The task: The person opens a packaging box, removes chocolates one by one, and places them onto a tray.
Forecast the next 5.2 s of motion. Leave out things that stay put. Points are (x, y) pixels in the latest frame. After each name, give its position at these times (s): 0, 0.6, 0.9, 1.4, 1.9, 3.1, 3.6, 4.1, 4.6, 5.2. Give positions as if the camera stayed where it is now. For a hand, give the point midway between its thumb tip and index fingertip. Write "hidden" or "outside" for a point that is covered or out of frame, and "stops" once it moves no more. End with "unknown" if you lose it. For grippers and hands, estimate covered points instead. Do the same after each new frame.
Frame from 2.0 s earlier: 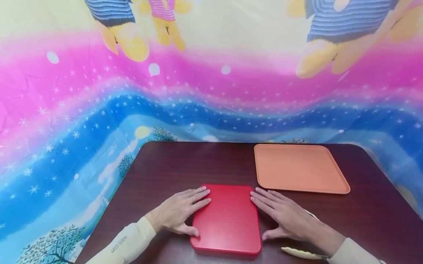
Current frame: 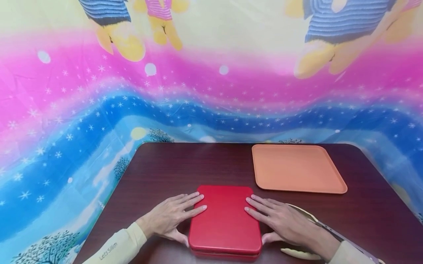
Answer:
red square tin lid: (225, 218) (225, 212) (226, 209) (226, 205) (225, 197) (227, 160) (228, 156) (226, 159) (226, 164) (225, 167)
left hand: (200, 228) (201, 217) (201, 214) (203, 204) (201, 194) (203, 156) (208, 150) (207, 152) (209, 155) (208, 159)
right hand: (255, 227) (255, 219) (255, 215) (257, 204) (256, 196) (257, 163) (255, 152) (251, 155) (249, 161) (251, 168)

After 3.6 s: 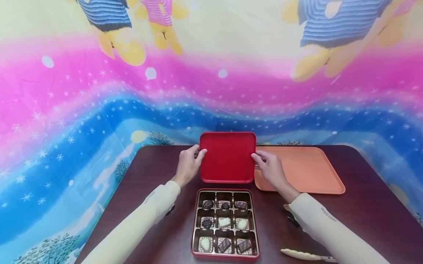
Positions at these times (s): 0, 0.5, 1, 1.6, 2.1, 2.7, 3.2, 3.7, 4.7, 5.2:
red square tin lid: (227, 158) (226, 161) (225, 166) (224, 169) stops
metal tongs with cream tips: (319, 244) (319, 244) (319, 244) (319, 244) (319, 244) (319, 244) (319, 244) (319, 244) (319, 244) (320, 231)
left hand: (207, 152) (206, 154) (209, 156) (208, 161) (208, 164) (206, 161) (204, 176) (203, 192) (199, 213) (199, 214)
right hand: (254, 154) (250, 156) (248, 162) (250, 169) (249, 169) (248, 165) (265, 165) (282, 182) (324, 232) (332, 246)

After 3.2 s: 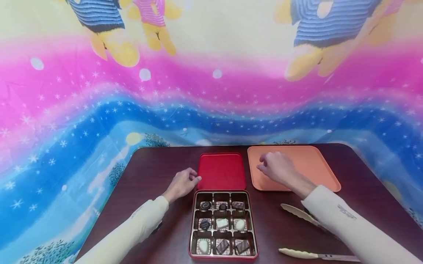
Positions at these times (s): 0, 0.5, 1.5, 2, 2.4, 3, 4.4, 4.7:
metal tongs with cream tips: (321, 241) (321, 241) (321, 241) (317, 233) (317, 232) (316, 219) (291, 183) (278, 186)
left hand: (201, 177) (200, 194) (196, 214) stops
right hand: (262, 165) (278, 181) (320, 230) (328, 244) (330, 244) (328, 227) (304, 190) (290, 193)

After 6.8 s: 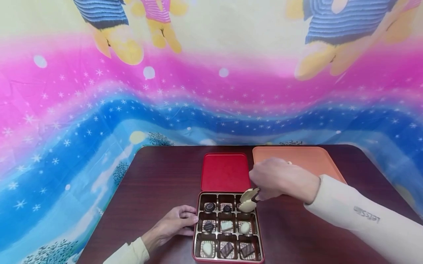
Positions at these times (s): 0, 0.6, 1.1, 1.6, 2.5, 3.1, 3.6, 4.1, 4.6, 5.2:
metal tongs with cream tips: (252, 197) (251, 196) (252, 193) (256, 185) (282, 149) (285, 148) (283, 149) (282, 147) (277, 144) (252, 166)
right hand: (268, 190) (263, 191) (265, 188) (270, 180) (294, 149) (294, 149) (292, 150) (293, 148) (291, 146) (269, 168)

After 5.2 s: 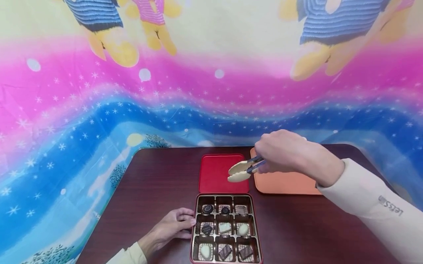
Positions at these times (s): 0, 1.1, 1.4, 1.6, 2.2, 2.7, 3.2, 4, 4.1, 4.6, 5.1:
metal tongs with cream tips: (249, 167) (237, 195) (236, 196) (234, 196) (229, 199) (228, 200) (228, 199) (232, 182) (234, 177) (258, 154) (281, 145)
right hand: (266, 169) (250, 187) (248, 189) (246, 189) (237, 192) (237, 190) (237, 188) (244, 177) (247, 173) (274, 153) (291, 144)

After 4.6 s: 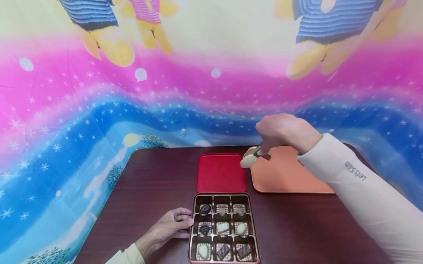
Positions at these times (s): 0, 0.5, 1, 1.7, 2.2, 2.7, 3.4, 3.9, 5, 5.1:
metal tongs with cream tips: (255, 153) (278, 144) (293, 145) (296, 148) (294, 143) (271, 142) (236, 164) (223, 181) (212, 193) (211, 194)
right hand: (270, 152) (287, 143) (300, 144) (305, 147) (305, 143) (281, 143) (252, 162) (238, 174) (222, 187) (220, 188)

